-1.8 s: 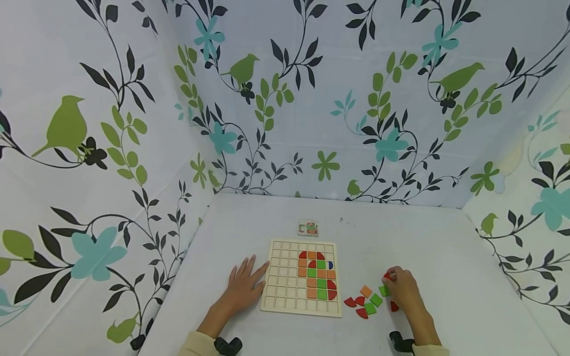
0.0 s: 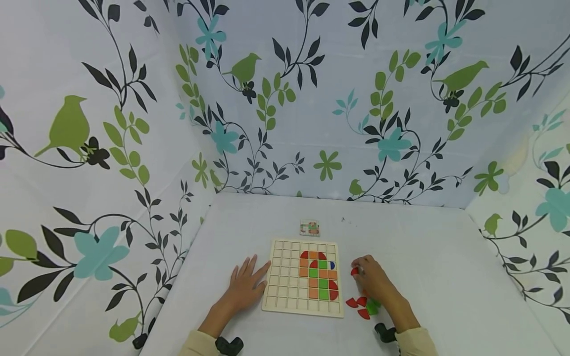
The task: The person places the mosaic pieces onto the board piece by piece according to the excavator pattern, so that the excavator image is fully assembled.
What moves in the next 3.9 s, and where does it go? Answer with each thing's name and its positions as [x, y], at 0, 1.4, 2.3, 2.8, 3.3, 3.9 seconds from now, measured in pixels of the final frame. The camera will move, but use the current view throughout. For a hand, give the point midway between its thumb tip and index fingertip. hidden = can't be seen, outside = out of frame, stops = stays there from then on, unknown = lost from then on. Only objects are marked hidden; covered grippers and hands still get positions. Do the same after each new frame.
red quarter-circle piece: [355, 272] [303, 283] stops
red quarter-circle piece: [395, 307] [395, 307] [395, 307] [395, 307] [395, 306] [398, 290]
right hand: [347, 272] [297, 283] [298, 284] [328, 273] [389, 300] [388, 291]

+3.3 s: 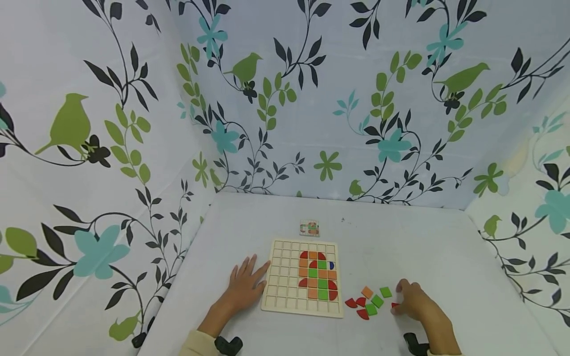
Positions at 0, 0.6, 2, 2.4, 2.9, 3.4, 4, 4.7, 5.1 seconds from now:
red quarter-circle piece: [395, 307] [397, 291] [370, 270] [317, 281] [302, 291] stops
green square piece: [386, 292] [386, 292] [386, 292] [386, 292] [386, 292] [386, 292] [386, 292] [375, 276] [368, 271]
right hand: [388, 300] [388, 292] [362, 271] [310, 282] [295, 292] [296, 293] [333, 278] [368, 276] [360, 271]

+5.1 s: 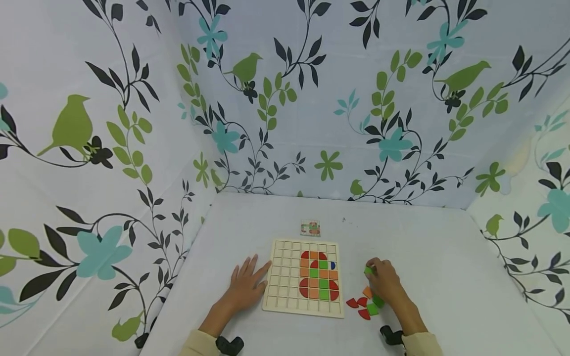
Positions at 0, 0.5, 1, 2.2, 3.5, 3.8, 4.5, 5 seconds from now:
green square piece: [369, 271] [327, 255] [297, 262] stops
green square piece: [378, 301] [378, 301] [378, 301] [378, 301] [385, 289] [377, 276] [336, 254] [291, 258]
right hand: [361, 271] [321, 255] [291, 261] [300, 264] [377, 287] [370, 275] [330, 254] [285, 258]

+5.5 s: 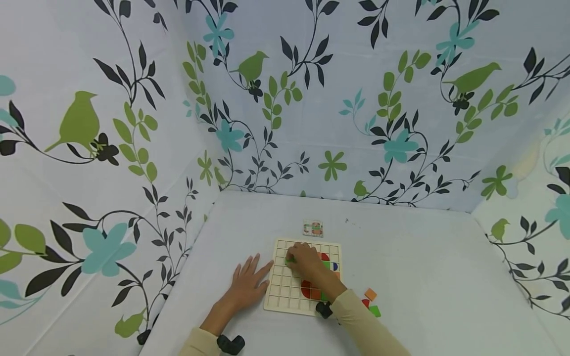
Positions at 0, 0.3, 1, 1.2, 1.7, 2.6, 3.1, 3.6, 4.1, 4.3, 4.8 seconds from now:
red quarter-circle piece: [354, 305] [354, 305] [354, 305] [354, 305] [353, 300] [352, 292] [349, 282] [330, 254] [289, 252] [283, 256] [280, 261]
right hand: [282, 263] [283, 263] [300, 265] [327, 279] [345, 302] [346, 293] [344, 283] [322, 255] [284, 253] [279, 256] [275, 262]

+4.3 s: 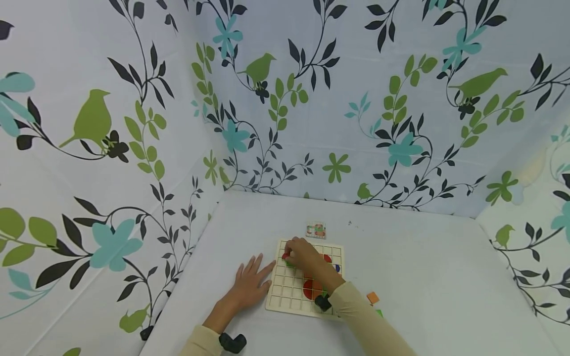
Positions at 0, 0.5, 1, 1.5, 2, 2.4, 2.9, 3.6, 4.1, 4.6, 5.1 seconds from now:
orange square piece: [373, 298] [373, 298] [373, 298] [373, 298] [373, 298] [373, 298] [373, 298] [371, 296] [365, 281] [362, 276] [349, 261]
right hand: [281, 257] [277, 262] [276, 263] [276, 262] [276, 262] [275, 262] [283, 261] [365, 296] [359, 282] [356, 275] [342, 259]

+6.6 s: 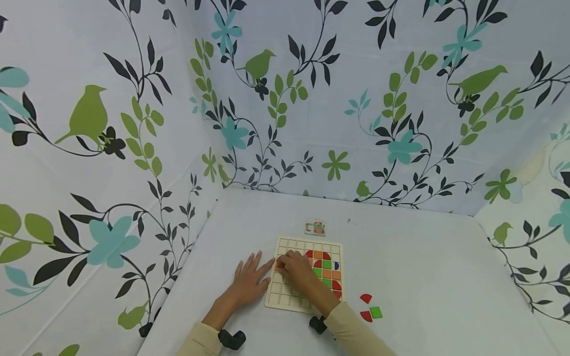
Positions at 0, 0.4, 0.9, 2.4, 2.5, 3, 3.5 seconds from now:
green square piece: [376, 312] [376, 312] [376, 312] [362, 275] [356, 271] [299, 269] [278, 277]
right hand: [273, 267] [291, 267] [368, 300] [357, 275] [348, 271] [293, 269] [273, 277]

